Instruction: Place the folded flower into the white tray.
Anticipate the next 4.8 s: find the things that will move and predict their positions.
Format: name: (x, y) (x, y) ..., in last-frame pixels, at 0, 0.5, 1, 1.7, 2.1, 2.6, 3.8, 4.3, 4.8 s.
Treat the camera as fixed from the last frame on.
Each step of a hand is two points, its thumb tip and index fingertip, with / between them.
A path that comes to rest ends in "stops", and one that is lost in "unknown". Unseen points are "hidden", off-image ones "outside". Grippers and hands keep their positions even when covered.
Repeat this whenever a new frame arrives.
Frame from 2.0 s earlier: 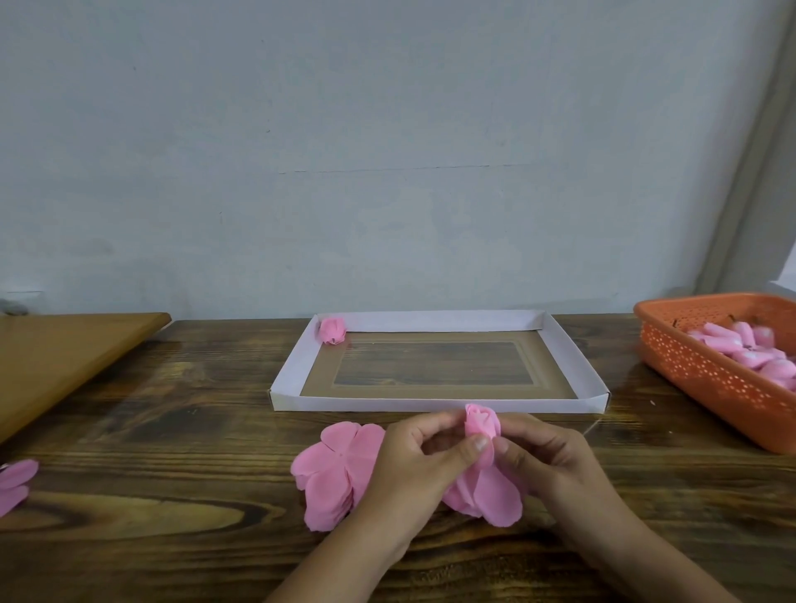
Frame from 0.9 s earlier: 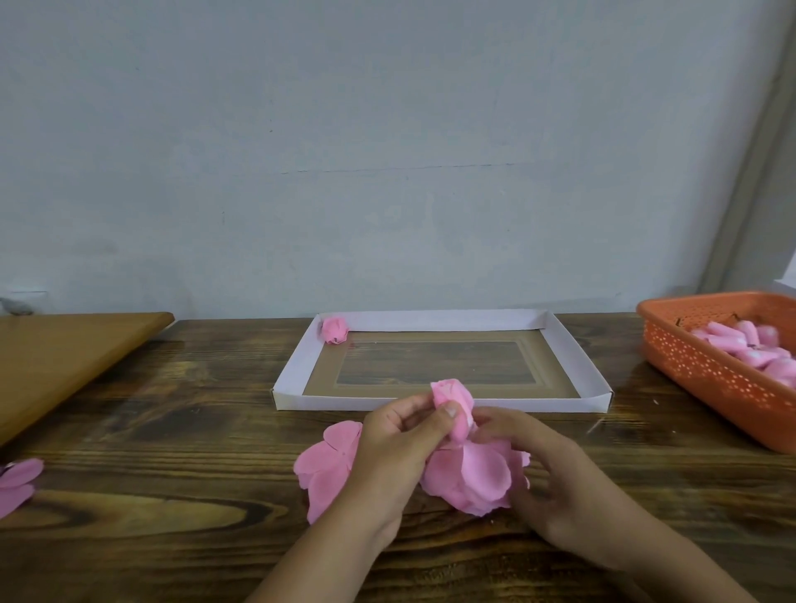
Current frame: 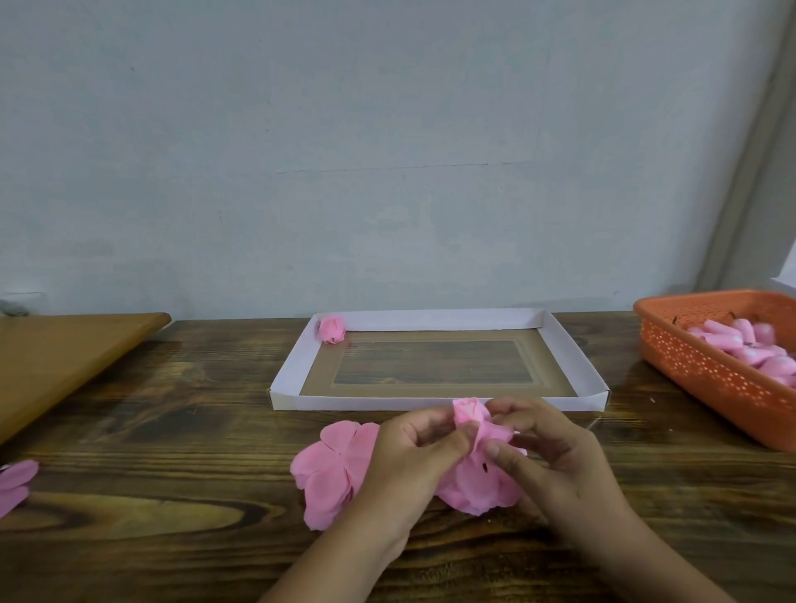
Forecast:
pink folded rose: (475, 425) (483, 429) (485, 431) (485, 434) (484, 434) (497, 425) (488, 429) (493, 431) (484, 436)
left hand: (476, 420)/(485, 404) (475, 418)/(491, 419) (469, 433)/(480, 413) (476, 431)/(474, 431) (475, 421)/(479, 425) (507, 463)/(489, 414) (500, 457)/(479, 391) (479, 428)/(488, 407) (473, 425)/(480, 428)
right hand: (491, 450)/(485, 438) (492, 442)/(489, 437) (496, 433)/(493, 439) (495, 441)/(486, 409) (494, 441)/(486, 410) (513, 422)/(501, 398) (501, 440)/(493, 406) (497, 448)/(492, 405) (486, 455)/(485, 414)

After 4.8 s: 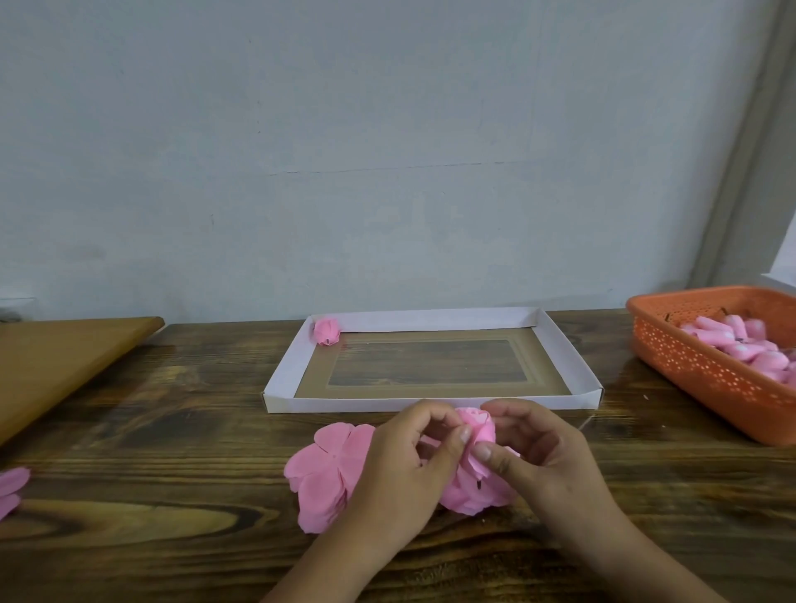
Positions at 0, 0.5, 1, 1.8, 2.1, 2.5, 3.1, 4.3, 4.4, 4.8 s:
pink folded rose: (476, 436) (478, 443) (476, 450) (482, 433) (485, 431) (485, 435) (488, 428) (460, 410) (452, 404) (443, 397)
left hand: (466, 426)/(472, 428) (469, 430)/(488, 403) (461, 431)/(480, 411) (486, 454)/(471, 393) (467, 431)/(471, 423) (468, 440)/(472, 436) (485, 456)/(483, 439) (471, 431)/(442, 386) (462, 425)/(434, 381) (453, 414)/(430, 375)
right hand: (478, 455)/(477, 414) (477, 456)/(475, 419) (472, 456)/(459, 430) (481, 443)/(475, 419) (487, 438)/(477, 418) (482, 436)/(471, 423) (482, 431)/(476, 425) (510, 406)/(481, 401) (513, 426)/(483, 403) (480, 430)/(467, 409)

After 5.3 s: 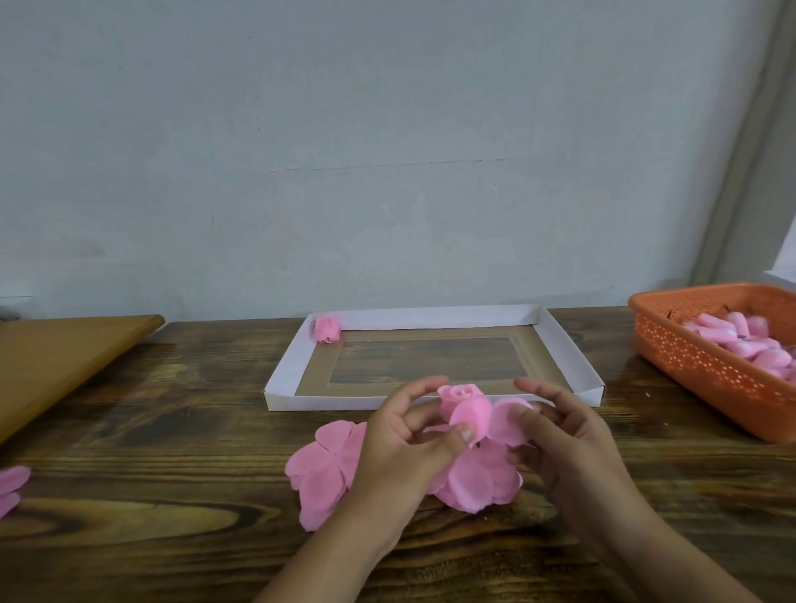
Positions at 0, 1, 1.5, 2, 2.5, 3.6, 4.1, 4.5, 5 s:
pink folded rose: (468, 413) (471, 416) (469, 414) (466, 412) (472, 419) (485, 419) (477, 418) (482, 418) (474, 416)
left hand: (480, 442)/(450, 384) (491, 441)/(465, 389) (476, 438)/(460, 398) (470, 438)/(455, 402) (468, 445)/(464, 397) (487, 443)/(475, 394) (485, 445)/(464, 396) (486, 444)/(470, 392) (482, 444)/(456, 399)
right hand: (514, 416)/(508, 385) (494, 422)/(480, 405) (485, 438)/(477, 415) (467, 461)/(466, 411) (466, 460)/(463, 422) (477, 446)/(478, 417) (469, 451)/(469, 409) (476, 441)/(480, 404) (479, 442)/(469, 412)

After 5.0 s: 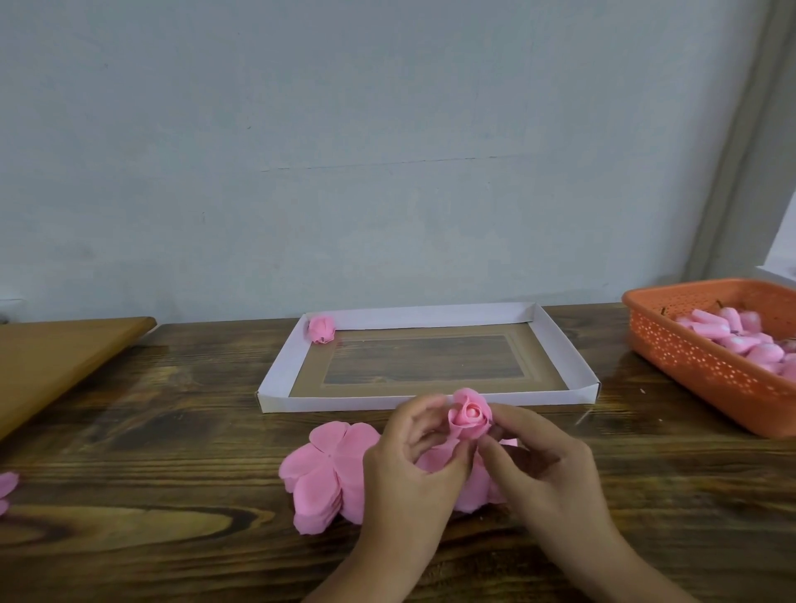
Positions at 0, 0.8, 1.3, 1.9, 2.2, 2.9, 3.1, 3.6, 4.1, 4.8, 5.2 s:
pink folded rose: (469, 415) (474, 422) (474, 422) (474, 443) (476, 440) (478, 431) (477, 427) (479, 428) (480, 430) (476, 435) (473, 438)
left hand: (477, 444)/(451, 399) (460, 421)/(464, 390) (465, 428)/(465, 401) (472, 446)/(483, 422) (476, 444)/(479, 426) (474, 435)/(466, 431) (469, 437)/(462, 430) (467, 434)/(466, 393) (467, 429)/(468, 421) (456, 418)/(472, 412) (455, 419)/(472, 417)

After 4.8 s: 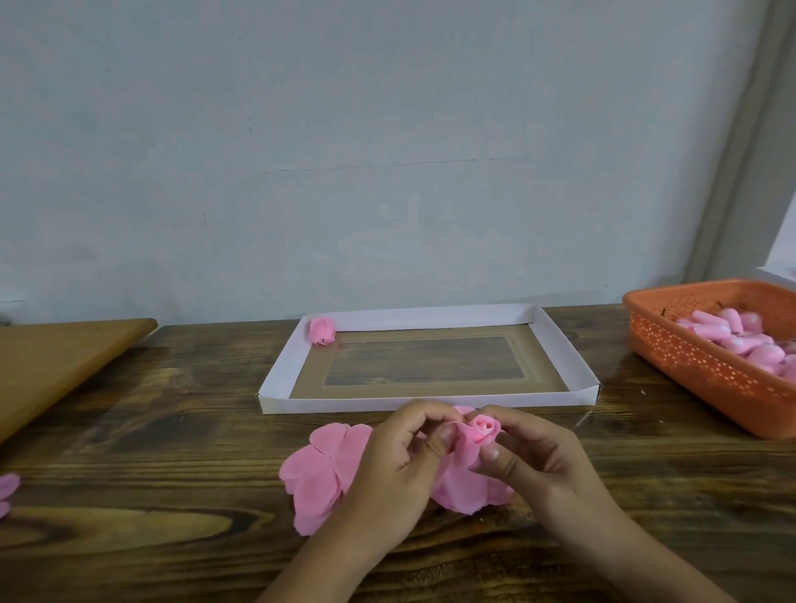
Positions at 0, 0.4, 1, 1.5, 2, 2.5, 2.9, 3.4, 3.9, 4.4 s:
left hand: (456, 420)/(472, 414) (455, 420)/(472, 418) (457, 423)/(467, 408) (457, 417)/(483, 413) (454, 413)/(470, 406) (462, 424)/(467, 416) (458, 424)/(481, 402) (452, 420)/(469, 418) (453, 428)/(458, 416) (480, 437)/(485, 410)
right hand: (479, 447)/(460, 419) (477, 452)/(457, 423) (476, 454)/(459, 421) (478, 451)/(461, 407) (478, 447)/(461, 421) (480, 446)/(465, 420) (483, 448)/(468, 402) (479, 447)/(466, 422) (478, 457)/(465, 427) (480, 443)/(466, 418)

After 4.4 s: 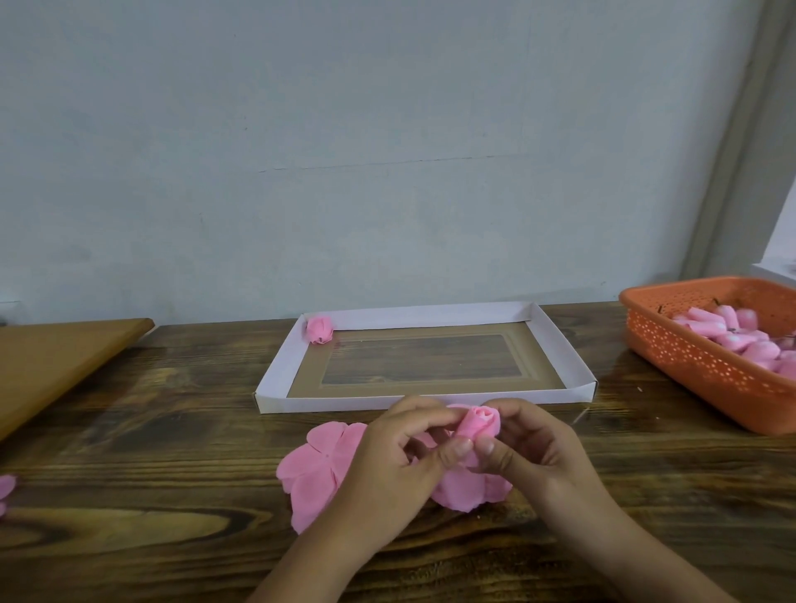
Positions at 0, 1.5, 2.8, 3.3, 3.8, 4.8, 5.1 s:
pink folded rose: (478, 428) (429, 421) (428, 438) (427, 441) (423, 439) (366, 418) (370, 420)
left hand: (476, 434)/(482, 408) (432, 393)/(474, 399) (473, 409)/(484, 432) (457, 388)/(473, 441) (438, 394)/(466, 441) (357, 364)/(374, 387) (363, 366)/(382, 393)
right hand: (476, 441)/(463, 416) (444, 474)/(444, 444) (437, 470)/(444, 501) (435, 471)/(449, 507) (438, 471)/(437, 498) (482, 426)/(463, 409) (464, 427)/(463, 415)

